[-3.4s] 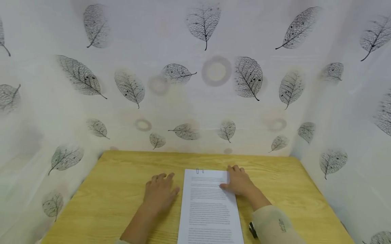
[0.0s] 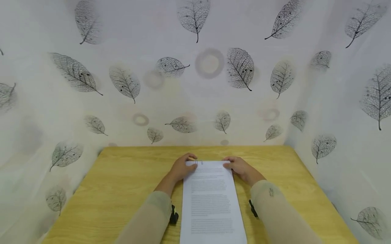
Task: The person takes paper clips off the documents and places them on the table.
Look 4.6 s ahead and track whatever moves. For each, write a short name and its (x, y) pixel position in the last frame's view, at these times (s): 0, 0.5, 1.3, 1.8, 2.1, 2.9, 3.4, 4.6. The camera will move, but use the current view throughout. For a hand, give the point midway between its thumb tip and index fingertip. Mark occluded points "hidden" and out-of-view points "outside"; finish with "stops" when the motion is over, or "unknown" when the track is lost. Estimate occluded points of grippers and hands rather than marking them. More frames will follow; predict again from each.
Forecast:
small metal paper clip: (196, 163) (195, 164) (193, 162) (191, 161) (185, 162) (172, 164) hidden (171, 169)
left hand: (197, 163) (195, 164) (193, 161) (191, 160) (184, 160) (174, 165) (171, 170) (170, 170)

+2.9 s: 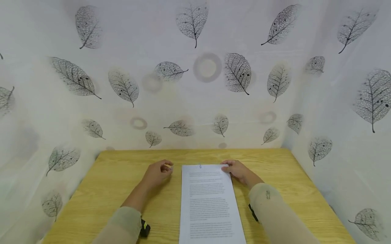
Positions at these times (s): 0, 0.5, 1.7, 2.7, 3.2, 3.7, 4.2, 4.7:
left hand: (172, 169) (170, 173) (169, 173) (168, 165) (191, 163) (199, 164) stops

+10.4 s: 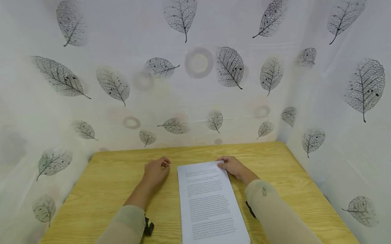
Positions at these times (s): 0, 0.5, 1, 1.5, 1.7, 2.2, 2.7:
left hand: (169, 166) (170, 169) (169, 170) (169, 170) (170, 169) (170, 168) (175, 171)

